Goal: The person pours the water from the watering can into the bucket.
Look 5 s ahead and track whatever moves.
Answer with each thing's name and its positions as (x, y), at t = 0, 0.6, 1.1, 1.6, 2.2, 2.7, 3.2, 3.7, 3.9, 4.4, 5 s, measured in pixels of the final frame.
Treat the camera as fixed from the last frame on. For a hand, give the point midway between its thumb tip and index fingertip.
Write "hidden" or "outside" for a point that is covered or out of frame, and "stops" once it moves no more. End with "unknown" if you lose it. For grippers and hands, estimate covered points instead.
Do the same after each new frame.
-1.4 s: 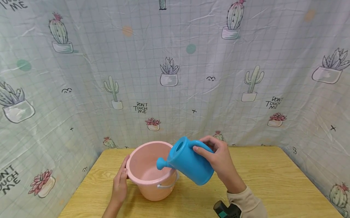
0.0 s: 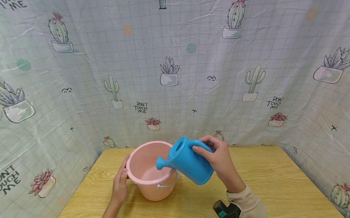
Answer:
right hand: (194, 146) (194, 146) (194, 146) (193, 145) (192, 145) (191, 145) (190, 144) (188, 143) (190, 145) (193, 152) (198, 153)

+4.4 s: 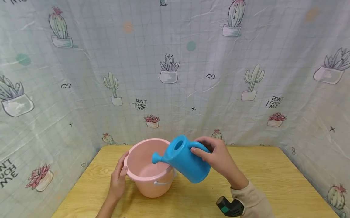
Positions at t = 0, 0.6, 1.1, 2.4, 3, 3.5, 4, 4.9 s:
blue plastic watering can: (188, 160) (191, 159) (194, 160) (205, 162) (206, 158) stops
right hand: (191, 147) (195, 148) (201, 149) (215, 152) (219, 149) (223, 150) (221, 151) (226, 153)

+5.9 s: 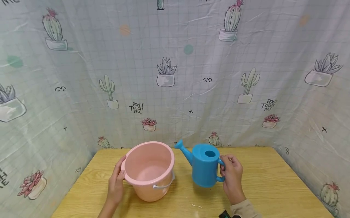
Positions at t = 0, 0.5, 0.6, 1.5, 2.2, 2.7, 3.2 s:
blue plastic watering can: (205, 165) (203, 168) (203, 168) (201, 172) (200, 175) stops
right hand: (222, 158) (220, 162) (219, 163) (216, 166) (214, 170) (214, 170) (216, 166)

